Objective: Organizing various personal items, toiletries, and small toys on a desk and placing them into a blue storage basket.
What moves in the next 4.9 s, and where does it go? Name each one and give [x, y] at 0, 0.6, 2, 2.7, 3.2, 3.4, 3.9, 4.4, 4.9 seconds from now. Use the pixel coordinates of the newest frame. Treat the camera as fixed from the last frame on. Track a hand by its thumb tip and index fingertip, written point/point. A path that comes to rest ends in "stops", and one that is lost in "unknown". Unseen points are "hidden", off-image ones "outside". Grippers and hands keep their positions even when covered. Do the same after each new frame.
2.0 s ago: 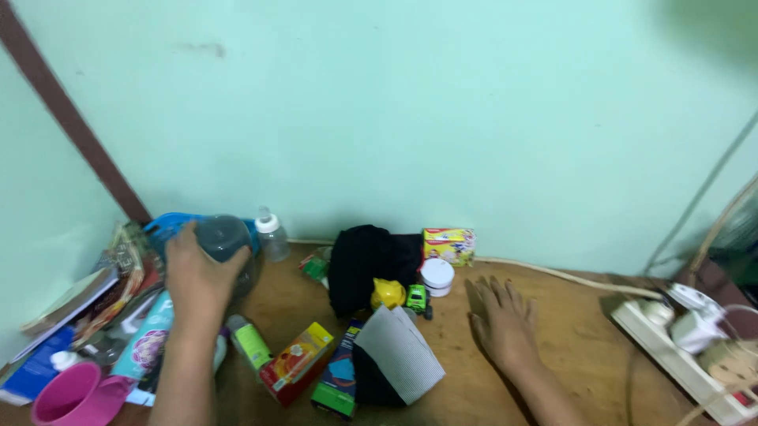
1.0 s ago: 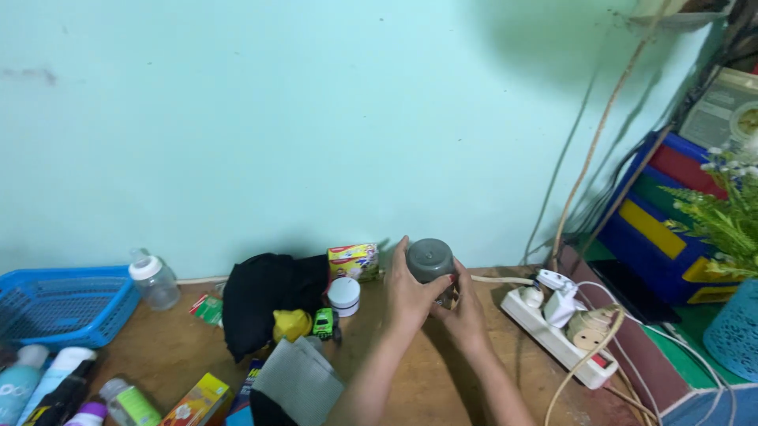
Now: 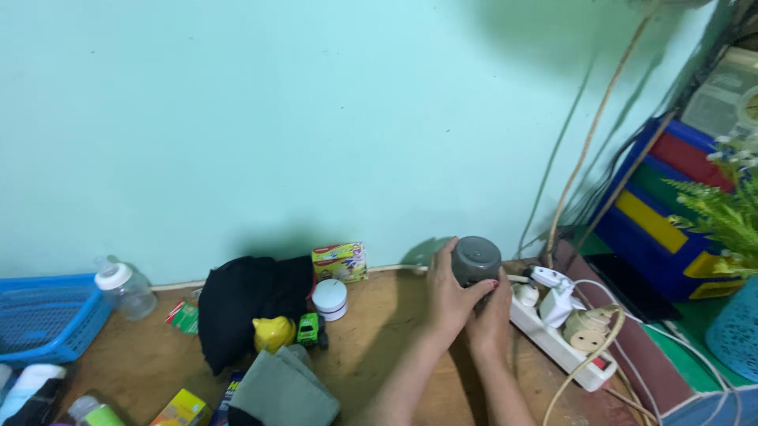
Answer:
dark translucent plastic jar: [476, 269] [452, 280] [452, 280] [452, 280] [456, 282] [459, 284] [468, 290] stops
small colorful yellow box: [340, 263] [340, 263] [352, 270] [397, 272] [414, 275] [418, 276] [429, 278] [425, 282] [405, 285]
left hand: [490, 283]/[451, 240] [394, 302]/[372, 270] [352, 308]/[322, 270] [396, 296]/[366, 255] [412, 304]/[389, 262] [415, 307]/[393, 262] [421, 305]/[404, 263] [414, 302]/[392, 258] [342, 280]/[331, 251]
right hand: [468, 292]/[500, 264] [443, 291]/[511, 262] [363, 269]/[357, 255] [431, 281]/[419, 229] [474, 294]/[458, 237] [482, 298]/[458, 243] [492, 302]/[467, 246] [475, 295]/[460, 230] [418, 268]/[402, 250]

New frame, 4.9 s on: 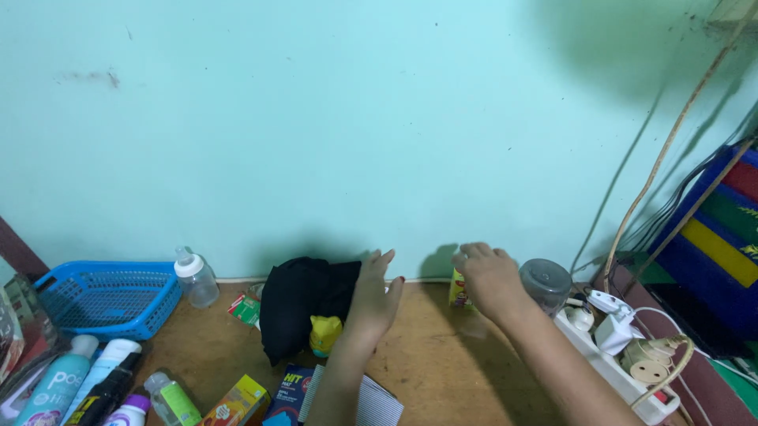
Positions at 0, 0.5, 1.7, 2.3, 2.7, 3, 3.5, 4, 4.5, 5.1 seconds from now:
small colorful yellow box: [463, 290] [469, 290] [486, 292] stops
small white round jar: [381, 302] [381, 302] [411, 305] [433, 297] [441, 296] stops
round yellow toy: [324, 334] [324, 334] [324, 334] [324, 334] [328, 329] [331, 326] [335, 320] [381, 294] [407, 295] [406, 291]
left hand: [400, 279]/[390, 251] [384, 282]/[375, 263] [407, 304]/[400, 288] [426, 325]/[418, 309] [358, 280]/[356, 277] [342, 295]/[334, 297] [330, 301]/[320, 305] [367, 274]/[365, 284] [397, 277]/[397, 287] [394, 276]/[399, 286]
right hand: [473, 276]/[457, 257] [477, 284]/[475, 272] [412, 325]/[403, 293] [434, 311]/[425, 286] [371, 318]/[369, 296] [343, 339]/[353, 314] [320, 338]/[337, 310] [374, 313]/[381, 277] [405, 305]/[407, 278] [404, 299]/[405, 265]

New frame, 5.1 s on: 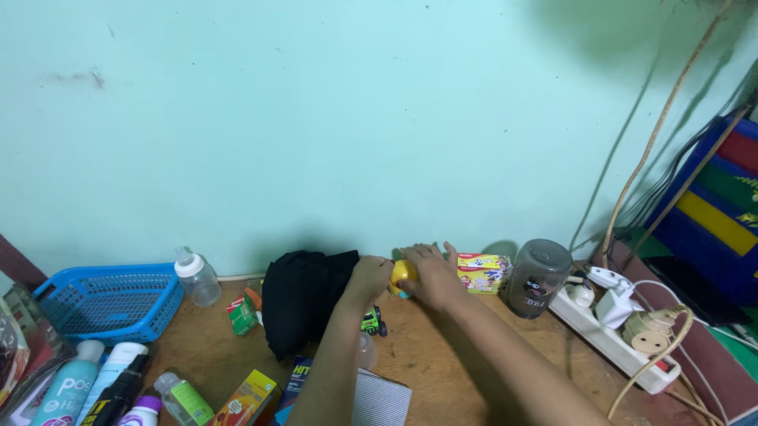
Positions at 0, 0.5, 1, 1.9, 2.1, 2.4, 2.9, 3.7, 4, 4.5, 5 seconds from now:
green toy truck: [372, 321] [368, 321] [388, 320] [475, 317] [477, 320] [481, 313] [482, 301] [496, 303] stops
left hand: [391, 263]/[395, 273] [377, 273]/[380, 269] [385, 275]/[382, 266] [430, 287]/[423, 277] [455, 317]/[446, 299] [466, 331]/[458, 312] [474, 323]/[471, 320] [387, 281]/[387, 271] [362, 293]/[357, 285] [257, 311]/[252, 304] [197, 343]/[191, 334]
right hand: [401, 284]/[400, 251] [387, 339]/[367, 309] [397, 339]/[380, 309] [484, 335]/[469, 304] [487, 336]/[467, 304] [493, 316]/[477, 305] [498, 306]/[497, 307] [406, 358]/[389, 330] [382, 363]/[370, 338] [353, 365]/[333, 329] [256, 380]/[231, 344]

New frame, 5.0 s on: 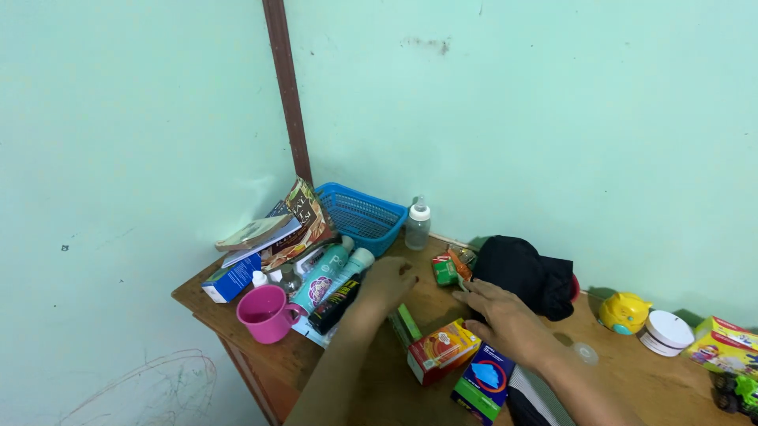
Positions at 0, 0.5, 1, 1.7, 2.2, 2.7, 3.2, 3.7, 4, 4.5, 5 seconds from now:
baby bottle with white collar: [417, 225] [419, 219] [413, 221] [500, 231] [645, 307] [677, 343] [680, 344] [677, 348] [677, 348] [692, 348] [698, 357]
clear plastic bottle cap: [584, 354] [584, 354] [584, 354] [584, 354] [584, 354] [584, 354] [584, 354] [605, 360] [728, 334] [730, 321] [723, 330]
left hand: [415, 275]/[409, 266] [420, 232]/[402, 205] [424, 226]/[408, 202] [507, 228]/[493, 206] [661, 319]/[645, 275] [691, 360]/[677, 326] [666, 355]/[677, 317] [614, 295]/[622, 280] [622, 323]/[630, 301] [690, 367]/[674, 329] [700, 375]/[680, 337]
right hand: [467, 326]/[454, 288] [454, 290]/[447, 254] [444, 261]/[448, 221] [497, 262]/[521, 217] [637, 333]/[656, 292] [679, 364]/[692, 330] [691, 393]/[688, 385] [594, 373]/[597, 340] [711, 351]/[722, 315] [723, 329]/[727, 295] [717, 340]/[716, 305]

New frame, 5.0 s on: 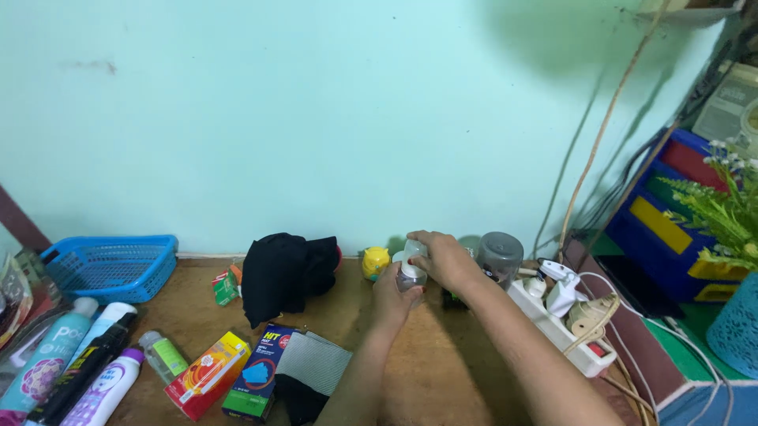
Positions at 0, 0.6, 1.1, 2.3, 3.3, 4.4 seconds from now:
baby bottle with white collar: [411, 278] [422, 280] [421, 271] [423, 270] stops
clear plastic bottle cap: [416, 252] [418, 251] [428, 246] stops
orange and yellow carton: [208, 375] [208, 375] [208, 375] [208, 375] [208, 375] [224, 362]
left hand: [424, 289]/[408, 267] [425, 292]/[415, 262] [429, 287]/[414, 257] [436, 289]/[412, 256] [421, 310]/[407, 280] [250, 346]/[242, 326]
right hand: [412, 262]/[410, 235] [421, 265]/[414, 236] [431, 256]/[430, 228] [454, 280]/[458, 267] [451, 310]/[459, 305] [284, 341]/[290, 324]

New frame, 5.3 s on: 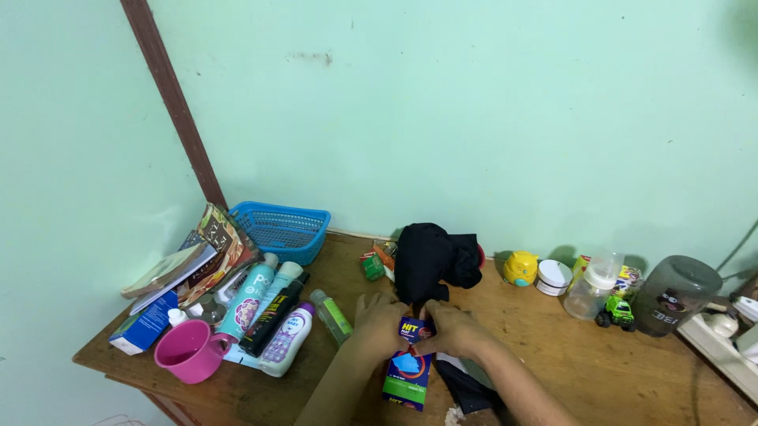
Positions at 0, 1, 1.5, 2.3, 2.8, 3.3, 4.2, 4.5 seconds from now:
dark blue HIT box: [409, 363] [401, 350] stops
blue plastic storage basket: [278, 231] [277, 225] [309, 213] [419, 225] [516, 295] [621, 363] [640, 378] [640, 378]
striped grey and black cloth pouch: [469, 382] [469, 382] [469, 382] [469, 382] [469, 382] [469, 382] [461, 352] [434, 325]
left hand: [405, 346]/[405, 310] [321, 245]/[317, 242] [339, 233]/[334, 231] [458, 268]/[453, 241] [437, 252]/[424, 227] [518, 315]/[517, 303] [490, 390]/[479, 352] [445, 357]/[440, 336]
right hand: [416, 355]/[425, 320] [392, 284]/[396, 283] [387, 268]/[383, 257] [486, 251]/[478, 247] [596, 301]/[586, 294] [700, 363]/[702, 326] [577, 392]/[563, 350] [549, 389]/[533, 347]

